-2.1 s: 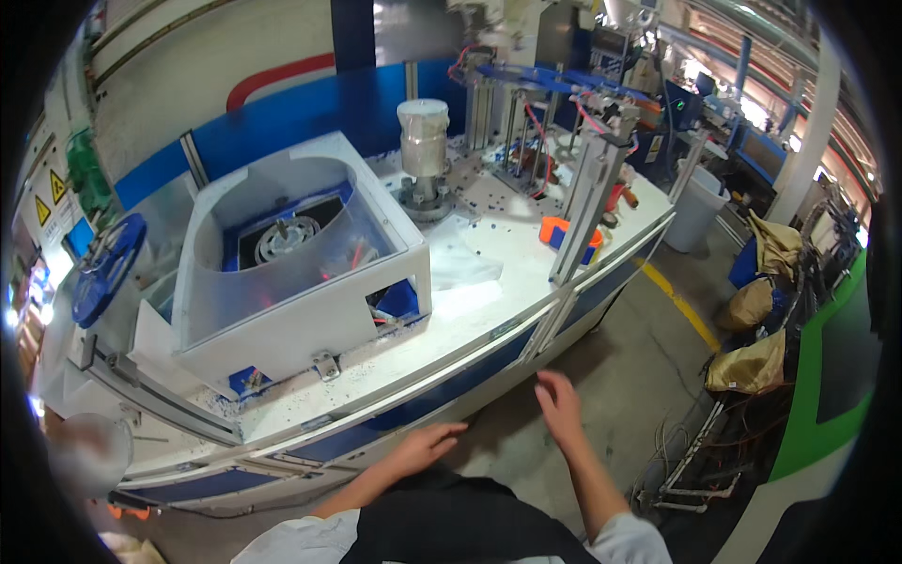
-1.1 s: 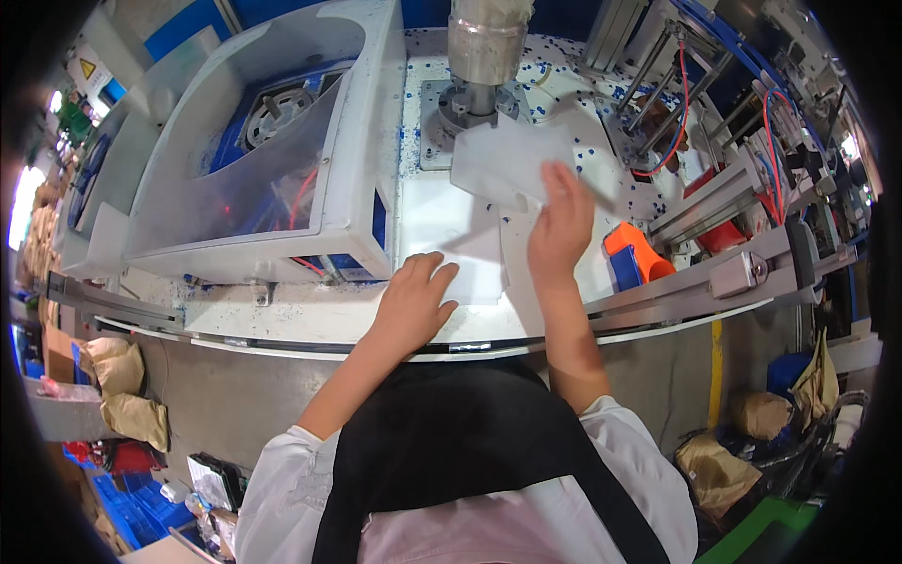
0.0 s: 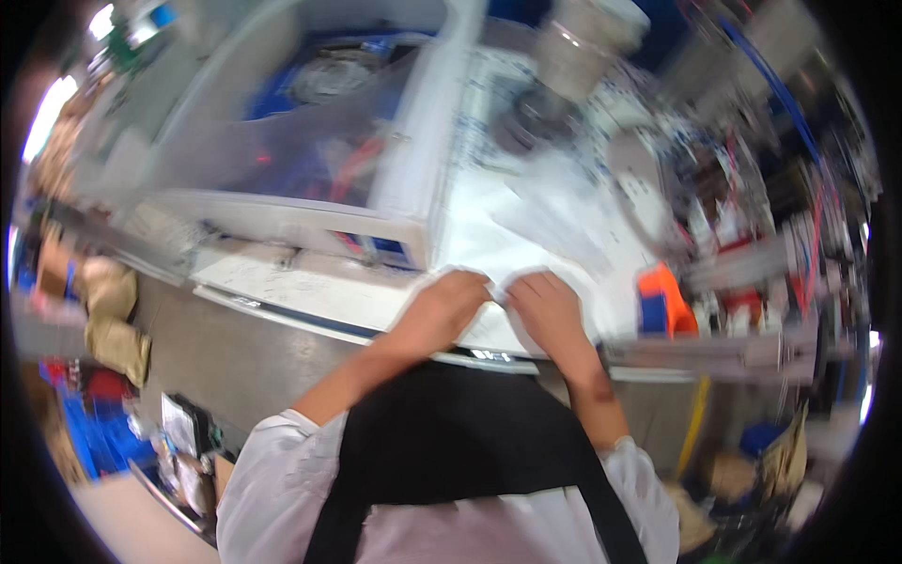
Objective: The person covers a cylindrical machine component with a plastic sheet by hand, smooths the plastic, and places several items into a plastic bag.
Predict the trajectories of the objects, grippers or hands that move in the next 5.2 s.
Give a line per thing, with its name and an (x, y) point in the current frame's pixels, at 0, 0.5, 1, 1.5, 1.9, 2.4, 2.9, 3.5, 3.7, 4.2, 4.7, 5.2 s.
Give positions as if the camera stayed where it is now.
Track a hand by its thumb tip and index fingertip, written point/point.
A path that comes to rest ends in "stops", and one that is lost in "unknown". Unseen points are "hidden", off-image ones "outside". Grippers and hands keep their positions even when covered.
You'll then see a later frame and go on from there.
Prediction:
translucent plastic sheet with a hole: (496, 299) (502, 255) (507, 226) (551, 236) (592, 185) (580, 205) (567, 217) (505, 314) (499, 298) (517, 319) stops
left hand: (479, 306)/(485, 297) (408, 313)/(408, 304) (400, 321)/(406, 310) (526, 270)/(559, 195) (558, 230)/(587, 151) (536, 214)/(537, 201) (521, 210)/(532, 191) (478, 223)/(483, 222) (486, 218)/(493, 226) (495, 243)/(499, 242) (491, 254)/(497, 243) (494, 256)/(503, 248)
right hand: (515, 302)/(518, 296) (540, 270)/(543, 269) (549, 238)/(554, 240) (562, 233)/(572, 229) (592, 197)/(599, 202) (614, 192)/(618, 206) (587, 198)/(587, 205) (634, 72)/(643, 68) (637, 67)/(637, 65) (643, 67)/(640, 69) (640, 71)/(634, 81) (640, 62)/(631, 74)

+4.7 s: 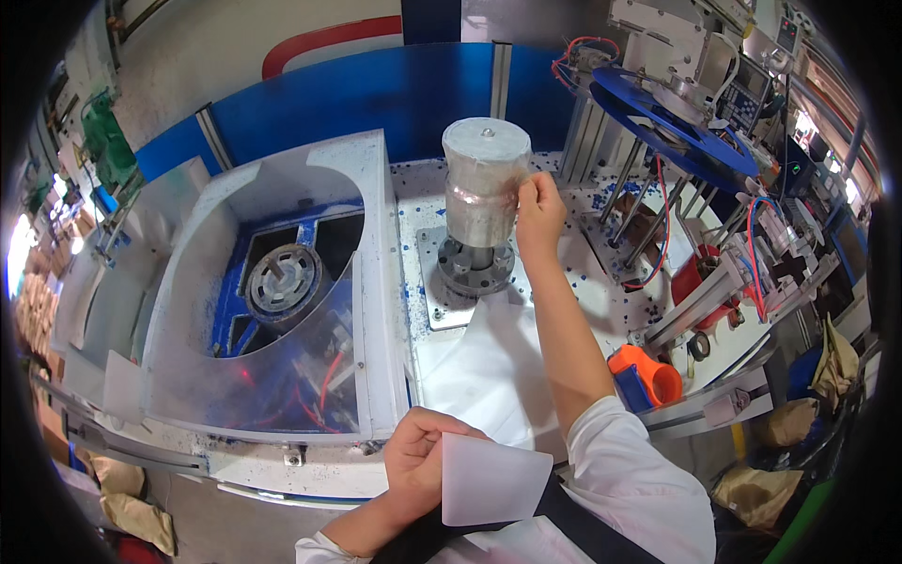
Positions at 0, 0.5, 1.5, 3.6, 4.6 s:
translucent plastic sheet with a hole: (492, 481) (496, 478) (509, 454) hidden (442, 397)
left hand: (453, 440)/(454, 429) (456, 438)/(460, 430) (469, 410)/(470, 404) unknown
right hand: (526, 183)/(525, 193) (523, 174)/(519, 191) (536, 291)/(520, 312) outside (541, 246)/(538, 247)

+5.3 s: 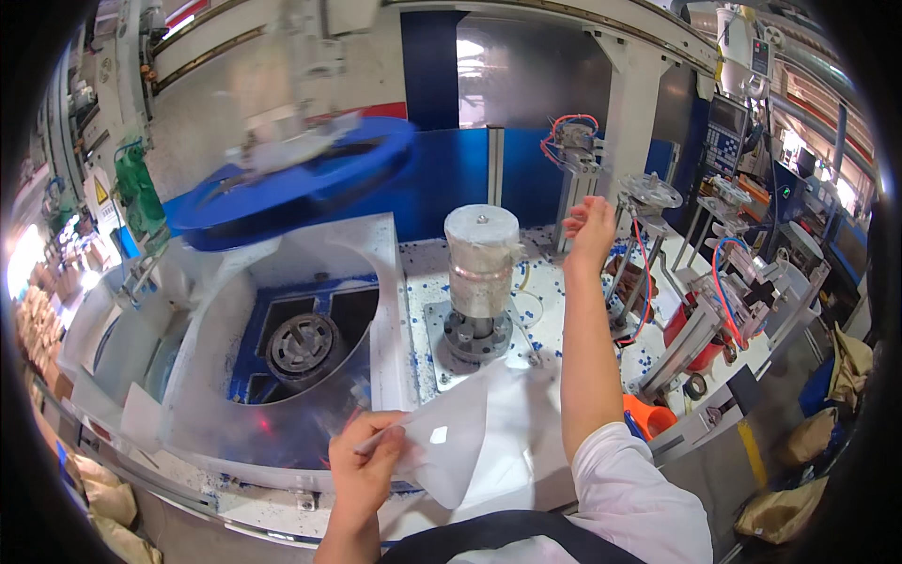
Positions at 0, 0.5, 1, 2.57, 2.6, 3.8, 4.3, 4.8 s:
translucent plastic sheet with a hole: (444, 437) (442, 439) (443, 443) (445, 452) (446, 451) (519, 288) (479, 225) (476, 235)
crumpled clear plastic cover: (481, 231) (482, 231) (484, 231) (472, 226) (472, 226) hidden (561, 351) hidden
left hand: (400, 429)/(406, 422) (395, 429)/(399, 420) (393, 446)/(403, 430) (394, 447)/(397, 437) (395, 447)/(397, 437) (500, 227)/(503, 232) (455, 198)/(459, 199) (441, 187)/(429, 161)
right hand: (595, 200)/(577, 205) (519, 236)/(518, 250) (538, 224)/(533, 239) (473, 233)/(480, 230) (471, 229)/(477, 228) (575, 359)/(569, 352) (566, 339)/(573, 340) (538, 302)/(555, 297)

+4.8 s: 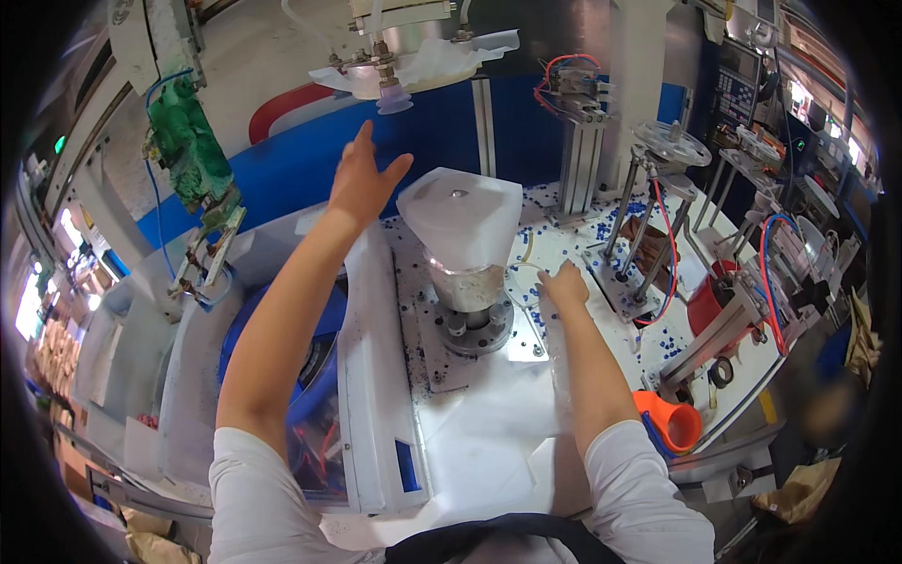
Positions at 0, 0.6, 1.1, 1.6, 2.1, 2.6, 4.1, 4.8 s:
translucent plastic sheet with a hole: (461, 211) (471, 220) (474, 217) (465, 216) (465, 216) (465, 216) (450, 214) (476, 236)
white zip tie: hidden (567, 211) (525, 151) (455, 153) (464, 217) (462, 215) hidden (514, 222)
left hand: (411, 158)/(396, 128) (438, 220)/(459, 198) (457, 207)/(465, 197) (433, 156)/(432, 153) (430, 176)/(435, 173) (429, 181)/(434, 178) (429, 203)/(416, 171) (534, 519)/(554, 495)
right hand: (547, 275)/(566, 268) (598, 230)/(600, 230) (563, 162)/(558, 157) (488, 152)/(478, 151) (486, 168)/(475, 165) (491, 176)/(478, 171) (468, 260)/(463, 211) (559, 482)/(591, 449)

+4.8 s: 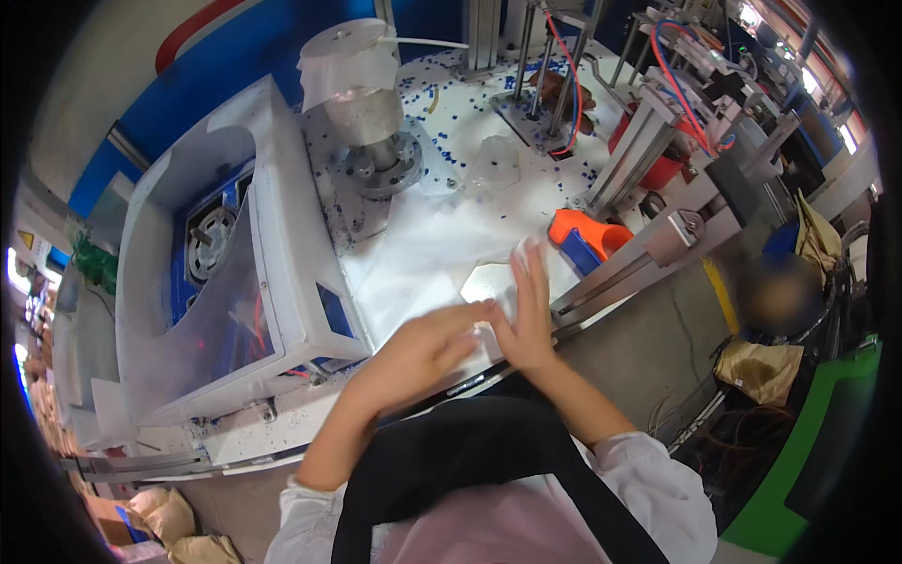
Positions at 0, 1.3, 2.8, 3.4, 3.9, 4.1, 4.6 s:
orange and blue tape dispenser: (588, 241) (684, 320) (539, 371) (512, 293) (451, 324) (448, 326) (444, 332)
left hand: (472, 347)/(487, 317) (368, 80)/(371, 88) (308, 38)/(312, 48) (286, 39)/(289, 56) (415, 297)/(420, 294) (414, 296)/(413, 308) (384, 285)/(383, 279)
right hand: (495, 315)/(518, 269) (694, 338)/(694, 319) (596, 365)/(533, 357) (550, 332)/(497, 308) (470, 364)/(463, 299) (472, 366)/(468, 304) (481, 382)/(467, 318)

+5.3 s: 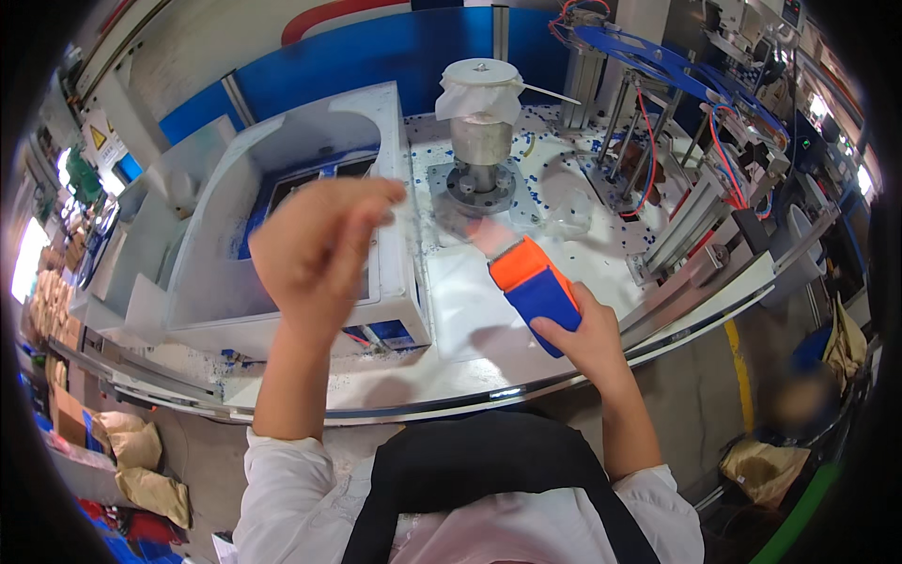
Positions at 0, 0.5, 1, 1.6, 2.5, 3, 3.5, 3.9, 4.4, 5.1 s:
orange and blue tape dispenser: (536, 292) (557, 248) (549, 243) (549, 243) (549, 243) (549, 243) (559, 250) (566, 255) (575, 261) (410, 387)
strip of clear tape: (448, 214) (511, 216) (490, 114) (533, 96) hidden hidden hidden hidden hidden hidden
left hand: (380, 203)/(387, 197) (493, 220)/(491, 199) (446, 94)/(450, 94) (543, 161)/(507, 118) (533, 174)/(505, 118) (517, 150)/(505, 104) (511, 123)/(501, 114) (496, 276)/(505, 237) (386, 433)/(411, 387) (307, 401)/(331, 374)
right hand: (535, 326)/(561, 293) (540, 259)/(569, 245) (530, 198)/(527, 192) (548, 79)/(542, 79) (504, 88)/(495, 86) (514, 96)/(517, 89) (469, 120)/(479, 102) (515, 140)/(532, 114) (566, 290)/(590, 268) (431, 409)/(431, 386)

